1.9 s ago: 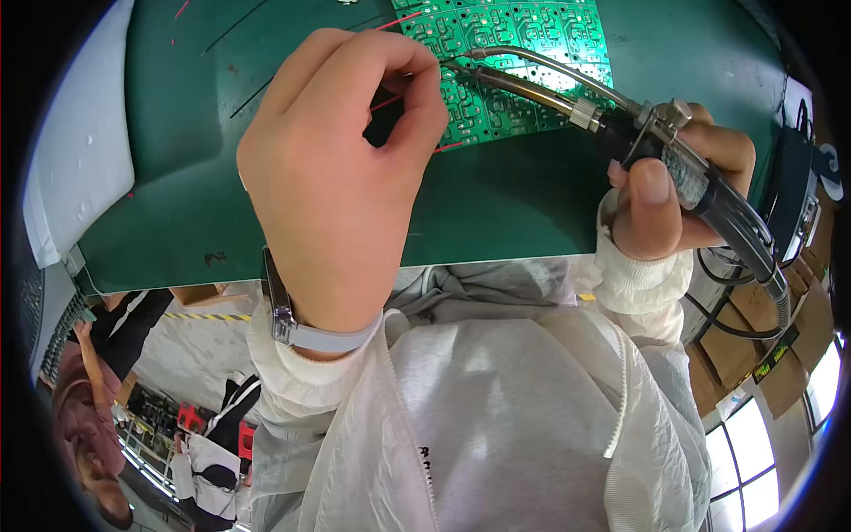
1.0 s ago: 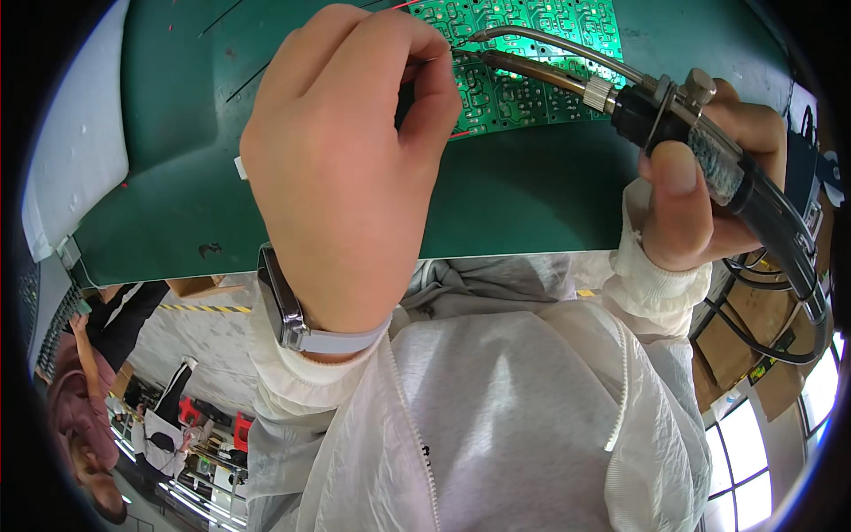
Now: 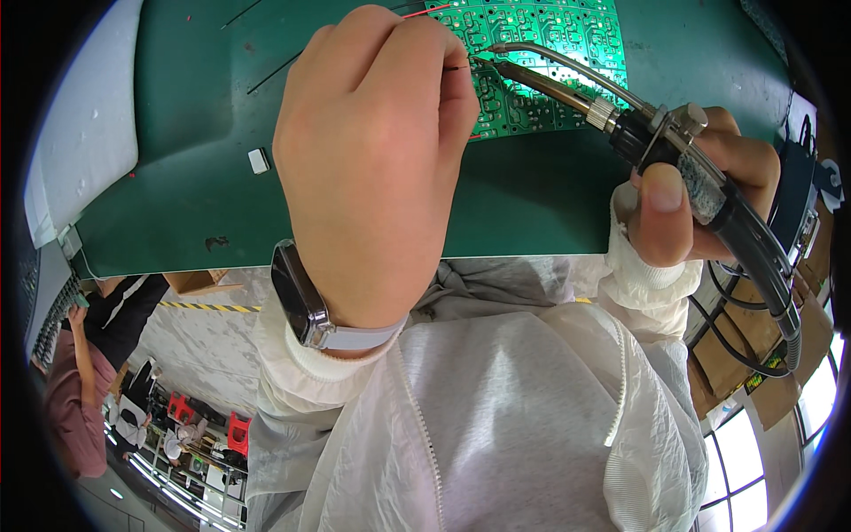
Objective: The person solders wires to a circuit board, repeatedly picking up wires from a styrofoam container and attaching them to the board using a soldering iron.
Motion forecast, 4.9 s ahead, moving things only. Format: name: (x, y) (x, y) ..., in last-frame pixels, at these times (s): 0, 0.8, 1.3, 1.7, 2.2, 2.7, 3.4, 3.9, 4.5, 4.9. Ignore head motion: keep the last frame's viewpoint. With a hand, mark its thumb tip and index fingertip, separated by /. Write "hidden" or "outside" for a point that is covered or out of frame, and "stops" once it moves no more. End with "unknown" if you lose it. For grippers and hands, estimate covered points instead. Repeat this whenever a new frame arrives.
soldering iron with solder feeder: (665, 154) (686, 125) (676, 116) (683, 133) (707, 121) (692, 94) (683, 104) (687, 100) (682, 99) (683, 113)
black wire: (274, 73) (254, 79) stops
black wire: hidden hidden hidden (337, 131) (369, 108) (400, 88) (381, 76) (379, 69) stops
left hand: (469, 82)/(484, 62) (358, 65)/(377, 42) (327, 174)/(291, 137) (358, 128)/(369, 111) (420, 95)/(429, 84) (414, 83)/(407, 72) (414, 68)/(403, 55) (415, 63)/(405, 51) (434, 60)/(424, 41) (422, 61)/(412, 44)
right hand: (653, 169)/(699, 137) (688, 138)/(720, 117) (693, 135)/(715, 100) (677, 149)/(715, 107) (729, 162)/(739, 105) (723, 138)/(719, 86) (699, 123)/(706, 66) (702, 125)/(710, 68) (698, 132)/(706, 64) (645, 111)/(712, 82)

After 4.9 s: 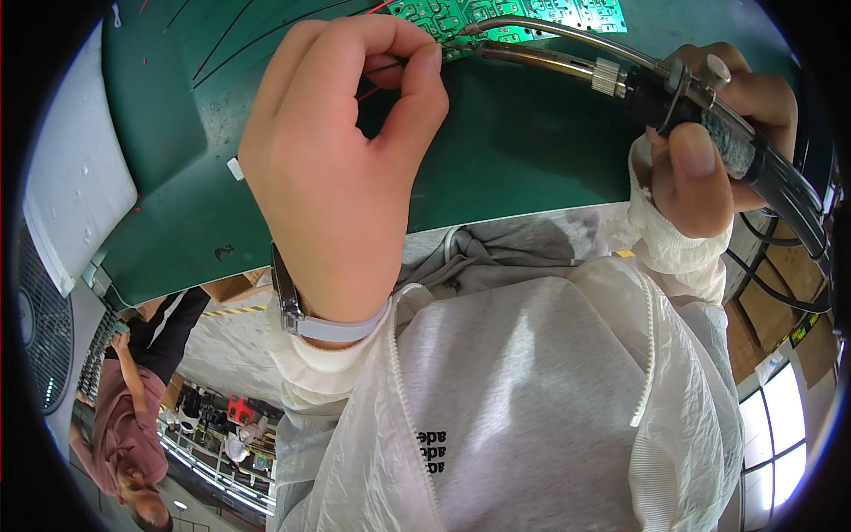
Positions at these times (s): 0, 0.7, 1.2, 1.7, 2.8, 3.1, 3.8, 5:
soldering iron with solder feeder: (682, 113) (684, 122) (680, 127) (668, 116) (719, 141) (738, 125) hidden hidden
black wire: (383, 68) (392, 68) (398, 69) (386, 69) (407, 68) hidden hidden hidden
left hand: (422, 62)/(412, 45) (436, 62)/(425, 43) (439, 57)/(433, 41) (410, 55)/(407, 46) (422, 59)/(425, 50) (434, 68)/(434, 52) (427, 86)/(416, 66) (91, 161)/(74, 146)
right hand: (644, 111)/(711, 82) (682, 143)/(724, 92) (676, 152)/(723, 89) (658, 144)/(714, 88) (705, 149)/(753, 118) (716, 91)/(749, 137) unknown

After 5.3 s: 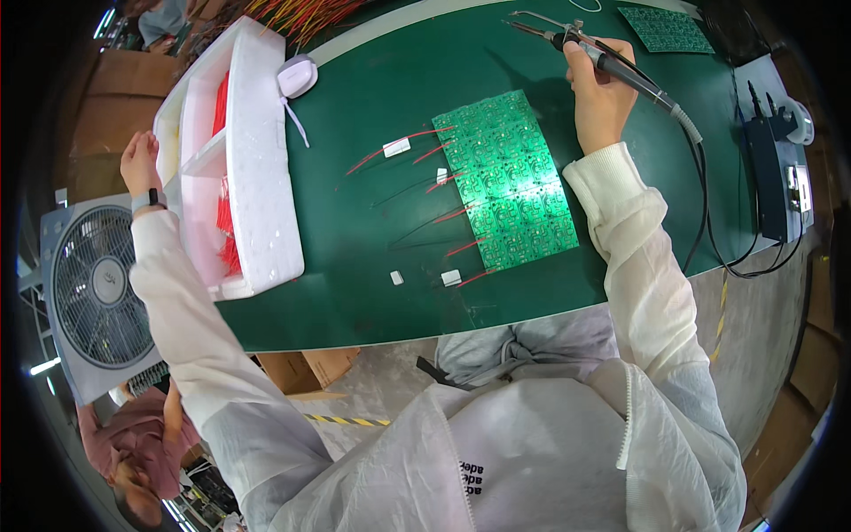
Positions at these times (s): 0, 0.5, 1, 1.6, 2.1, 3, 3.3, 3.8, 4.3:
soldering iron with solder feeder: (605, 60) (606, 55) (615, 61) (610, 63) (608, 72) (608, 77) (613, 92) (569, 130) (554, 129)
yellow wire: hidden hidden hidden hidden (406, 127) (402, 141) (419, 139) stops
yellow wire: hidden hidden hidden hidden hidden (394, 153) (413, 147) (425, 145) (418, 145)
left hand: (140, 134)/(142, 129) (172, 140)/(174, 133) (161, 137)/(162, 134) (180, 42)/(185, 36) (422, 116)/(420, 113) (390, 118)/(391, 117) (431, 134)/(428, 134) (445, 134)/(439, 129) (437, 134)/(430, 127)
right hand: (566, 44)/(587, 45) (571, 44)/(590, 41) (577, 40)/(592, 51) (564, 42)/(582, 52) (556, 47)/(574, 55) (563, 51)/(582, 63) (565, 68)/(585, 77) (553, 122)/(592, 127) (529, 127)/(570, 125)

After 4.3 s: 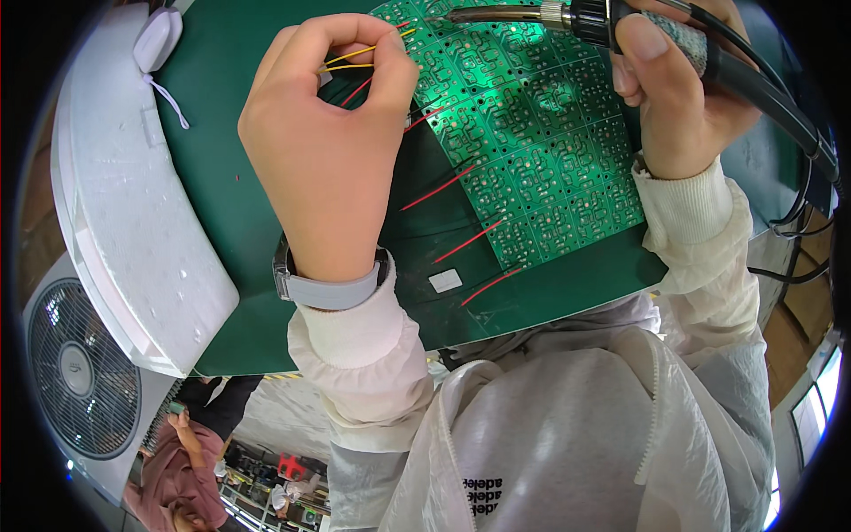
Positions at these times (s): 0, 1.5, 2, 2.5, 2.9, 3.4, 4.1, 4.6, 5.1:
soldering iron with solder feeder: (645, 29) (632, 35) (629, 38) (627, 39) (627, 37) (635, 36) (650, 26) (675, 69) (662, 99)
yellow wire: (352, 55) (355, 56) (354, 57) (357, 55) (354, 55) (356, 53) (254, 59) stops
yellow wire: (350, 66) (353, 67) (352, 68) (355, 67) (353, 65) (355, 64) (340, 20) (410, 76) (382, 113)
left hand: (383, 40)/(368, 30) (396, 38)/(381, 38) (393, 38)/(379, 41) (397, 42)/(378, 43) (392, 42)/(377, 42) (393, 43)/(381, 41) (342, 32)/(346, 33) (392, 83)/(387, 58) (419, 94)/(412, 86)
right hand: (609, 16)/(661, 27) (608, 44)/(649, 22) (600, 57)/(640, 30) (601, 53)/(634, 32) (565, 35)/(629, 17) (606, 40)/(642, 23) (628, 20)/(655, 16) (685, 81)/(701, 65) (647, 112)/(682, 85)

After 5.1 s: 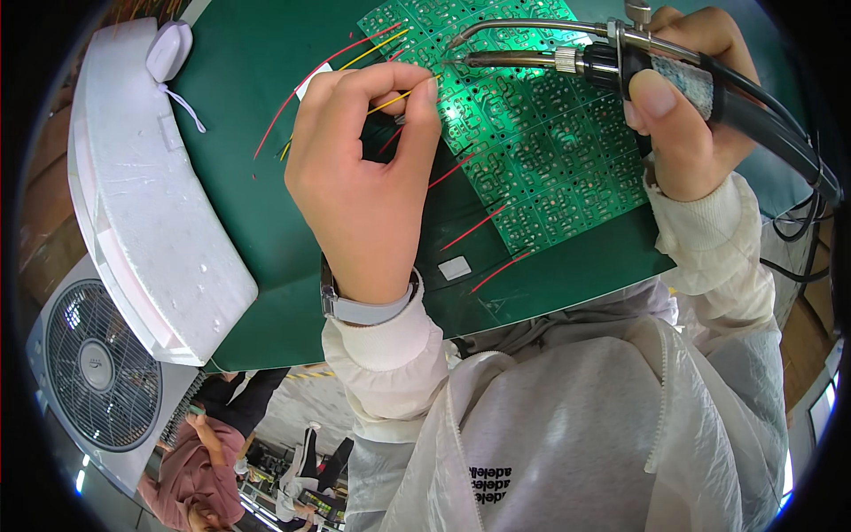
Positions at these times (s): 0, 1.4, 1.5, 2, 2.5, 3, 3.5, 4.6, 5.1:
soldering iron with solder feeder: (649, 74) (639, 86) (641, 85) (663, 75) outside outside outside outside outside
yellow wire: (380, 108) (395, 106) (400, 105) (400, 104) (296, 102) stops
left hand: (419, 89)/(411, 82) (424, 90)/(421, 86) (424, 88)/(421, 84) (423, 91)/(418, 83) (548, 193)/(543, 138) (486, 223)/(448, 137) (100, 185)/(98, 182) (49, 351)/(51, 315) (321, 50)/(318, 48)
right hand: (631, 86)/(670, 60) (615, 100)/(661, 71) (614, 88)/(660, 67) (665, 106)/(683, 63) outside outside outside outside (598, 8)/outside

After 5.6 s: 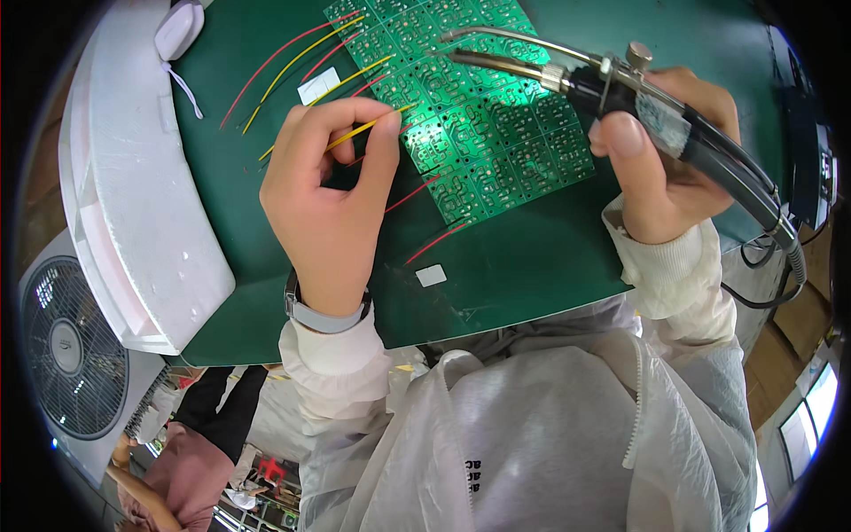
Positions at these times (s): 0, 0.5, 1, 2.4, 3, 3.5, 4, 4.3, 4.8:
soldering iron with solder feeder: (632, 104) (619, 120) (613, 116) (609, 119) (608, 118) (608, 119) (641, 108) (646, 105) (647, 180)
yellow wire: (346, 137) (354, 125) (356, 130) (360, 128) (359, 128) (362, 128) (365, 129) (363, 136) (363, 136)
yellow wire: hidden hidden hidden hidden hidden hidden hidden (354, 135) (438, 153)
left hand: (391, 127)/(380, 119) (396, 115)/(387, 105) (400, 114)/(393, 103) (402, 112)/(398, 100) (400, 116)/(392, 105) (404, 116)/(400, 105) (407, 119)/(402, 107) (394, 113)/(387, 106) (422, 164)/(425, 153)
right hand: (610, 116)/(648, 75) (606, 132)/(636, 95) (598, 131)/(626, 86) (595, 131)/(624, 82) (598, 139)/(625, 85) (600, 141)/(631, 76) (643, 136)/(661, 76) (646, 128)/(664, 72) (654, 203)/(675, 141)

